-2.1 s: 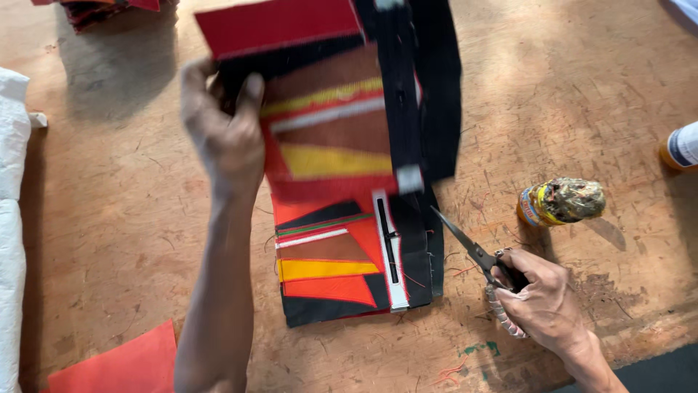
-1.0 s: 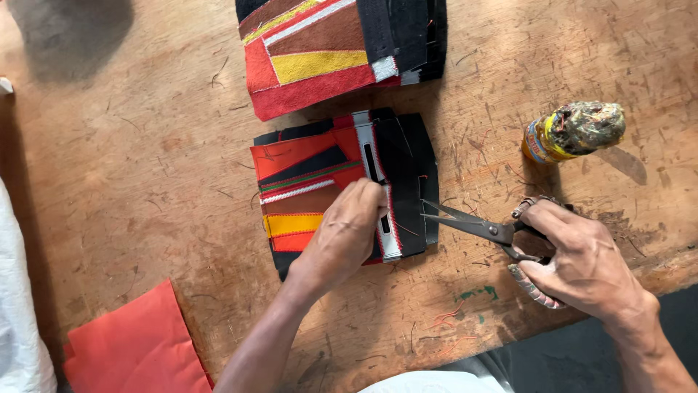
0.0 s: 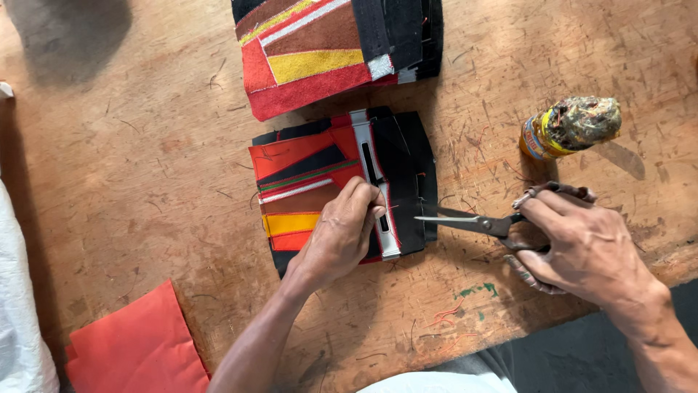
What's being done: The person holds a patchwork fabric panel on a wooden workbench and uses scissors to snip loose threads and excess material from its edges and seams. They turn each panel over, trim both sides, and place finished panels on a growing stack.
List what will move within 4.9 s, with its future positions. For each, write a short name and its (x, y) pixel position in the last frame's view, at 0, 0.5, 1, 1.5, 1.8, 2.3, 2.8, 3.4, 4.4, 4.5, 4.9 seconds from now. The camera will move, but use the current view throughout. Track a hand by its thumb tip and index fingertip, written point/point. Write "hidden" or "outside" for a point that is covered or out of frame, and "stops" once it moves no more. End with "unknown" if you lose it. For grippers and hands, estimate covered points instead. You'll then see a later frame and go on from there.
large scissors with cloth-wrapped handles: (495, 227) (462, 220) (492, 213) (494, 222) (474, 231) (480, 212) (488, 200) (494, 184) (490, 195) (490, 195) (484, 199)
patchwork panel with orange-red, yellow and black wedges: (338, 195) (338, 195) (338, 195) (338, 195) (338, 195) (338, 195) (339, 195) (345, 238) (344, 219) stops
left hand: (381, 207)/(376, 204) (390, 206)/(384, 206) (384, 247)/(400, 239) (373, 230)/(386, 223) (377, 226)/(384, 221) (388, 293)/(404, 297) (364, 249)/(364, 227) (389, 237)/(376, 239) (320, 152)/(316, 128) (329, 145)/(328, 127) (360, 154)/(362, 151)
right hand: (518, 249)/(526, 210) (489, 226)/(499, 213) (516, 224)/(524, 198) (518, 247)/(528, 205) (499, 244)/(501, 212) (502, 231)/(512, 206) (508, 222)/(514, 198) (511, 215)/(519, 197) (511, 220)/(514, 196) (511, 219)/(516, 195) (501, 226)/(510, 189)

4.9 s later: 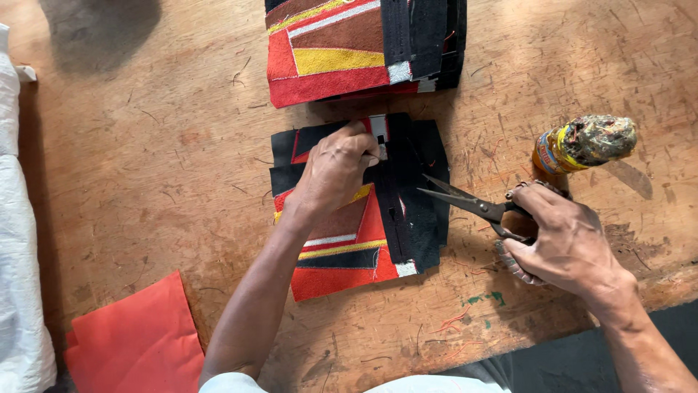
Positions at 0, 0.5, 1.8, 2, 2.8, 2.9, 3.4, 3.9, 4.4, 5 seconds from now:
large scissors with cloth-wrapped handles: (491, 211) (456, 189) (459, 197) (464, 200) (456, 196) (458, 194) (471, 188) (489, 189) (483, 191) (478, 188)
patchwork panel with orange-red, yellow and black wedges: (356, 222) (356, 222) (356, 222) (356, 222) (356, 222) (356, 222) (356, 222) (368, 238) (353, 26) (354, 17)
left hand: (372, 159)/(374, 156) (375, 156)/(372, 155) (373, 178)/(369, 178) (375, 185)/(375, 184) (382, 179)/(375, 180) (396, 213)/(393, 216) (379, 290)/(404, 265) (327, 197)/(324, 186) (329, 6)/outside (390, 109)/outside
right hand: (506, 239)/(516, 203) (475, 209)/(491, 190) (483, 216)/(494, 188) (490, 219)/(496, 187) (479, 213)/(494, 201) (480, 213)/(497, 205) (487, 216)/(501, 206) (503, 211)/(512, 205) (497, 214)/(505, 203) (495, 214)/(500, 202)

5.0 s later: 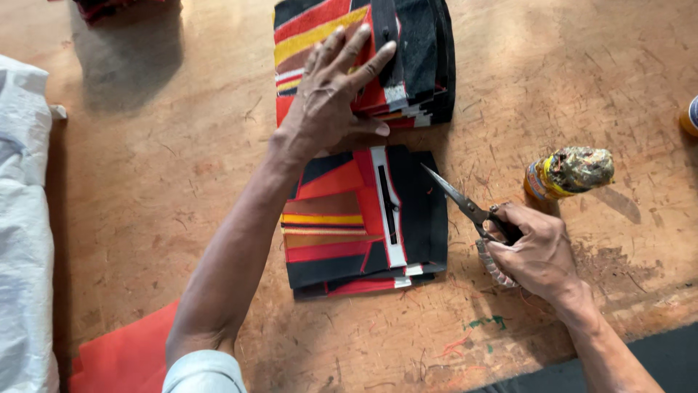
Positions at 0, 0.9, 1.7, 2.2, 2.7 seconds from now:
large scissors with cloth-wrapped handles: (476, 214) (464, 245) (485, 237) (474, 256) (471, 251)
left hand: (390, 140)/(400, 41) (385, 228)/(378, 232) (398, 255)/(394, 249) (394, 235)/(387, 240) (398, 252)/(392, 256)
right hand: (493, 239)/(498, 227) (489, 260)/(492, 229) (503, 264)/(514, 227) (499, 271)/(502, 236) (501, 258)/(503, 239)

